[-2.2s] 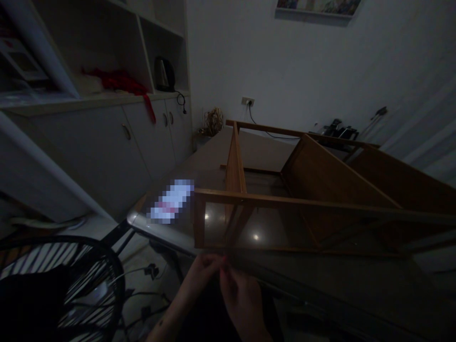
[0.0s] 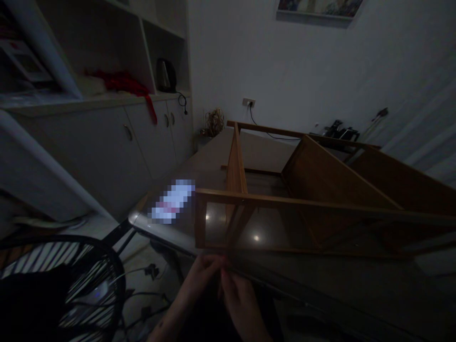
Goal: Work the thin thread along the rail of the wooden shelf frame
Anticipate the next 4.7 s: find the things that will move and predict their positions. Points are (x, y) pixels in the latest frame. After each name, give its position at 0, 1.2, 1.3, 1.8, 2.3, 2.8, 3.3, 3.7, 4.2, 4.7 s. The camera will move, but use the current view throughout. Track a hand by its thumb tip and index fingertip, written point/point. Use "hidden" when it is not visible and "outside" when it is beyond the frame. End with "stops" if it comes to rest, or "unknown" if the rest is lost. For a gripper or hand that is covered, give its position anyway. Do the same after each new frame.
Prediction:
right hand: (226, 271)/(216, 276) (223, 275)/(216, 278) (222, 275)/(216, 278) (224, 273)/(218, 287) (223, 275)/(221, 291) (226, 275)/(221, 283) (224, 275)/(224, 268) (226, 274)/(222, 281) stops

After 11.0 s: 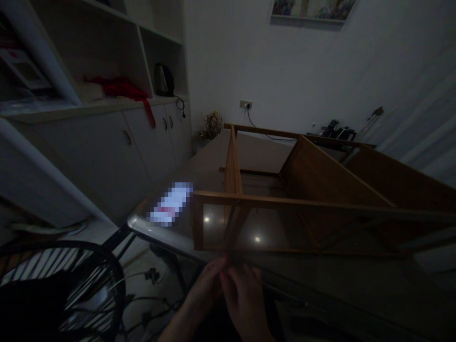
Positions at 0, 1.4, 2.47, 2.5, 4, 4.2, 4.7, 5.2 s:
right hand: (226, 276)/(222, 282) (225, 274)/(224, 268) (227, 273)/(220, 274) (229, 272)/(220, 271) (228, 267)/(226, 292) (228, 268)/(227, 295) (225, 270)/(217, 289) (228, 270)/(214, 288)

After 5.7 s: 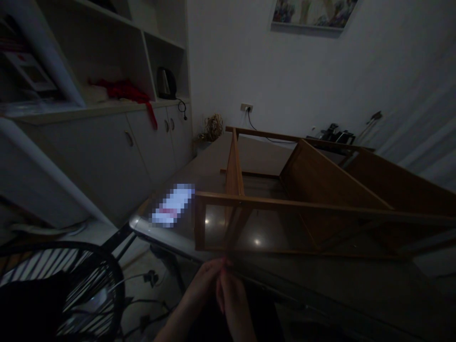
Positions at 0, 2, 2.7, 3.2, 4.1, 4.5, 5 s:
right hand: (225, 270)/(221, 292) (219, 270)/(222, 294) (219, 274)/(217, 292) (221, 278)/(217, 278) (226, 273)/(221, 287) (224, 276)/(221, 283) (224, 271)/(217, 289)

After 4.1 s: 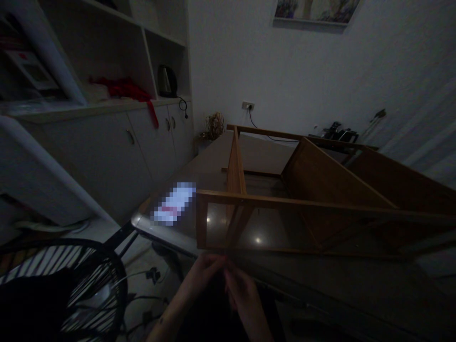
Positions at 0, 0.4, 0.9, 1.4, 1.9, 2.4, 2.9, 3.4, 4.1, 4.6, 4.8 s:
right hand: (227, 271)/(222, 285) (225, 274)/(222, 280) (225, 269)/(218, 287) (226, 274)/(223, 274) (227, 273)/(222, 278) (227, 273)/(223, 287) (224, 271)/(219, 283) (228, 271)/(223, 287) (222, 272)/(217, 286) (225, 276)/(217, 277) (226, 273)/(216, 277)

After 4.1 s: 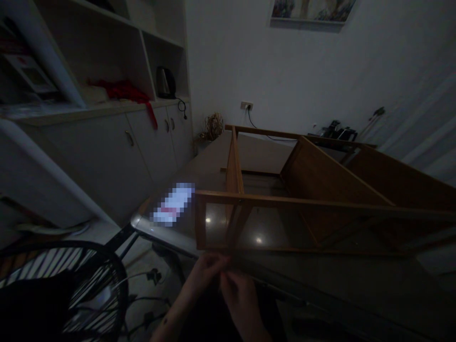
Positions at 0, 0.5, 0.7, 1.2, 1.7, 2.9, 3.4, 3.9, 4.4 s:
right hand: (222, 272)/(218, 286) (225, 276)/(218, 277) (226, 273)/(216, 277) (228, 272)/(220, 293) (225, 276)/(219, 274) (222, 276)/(218, 292) (228, 275)/(220, 275) (224, 276)/(221, 283) (223, 276)/(219, 290)

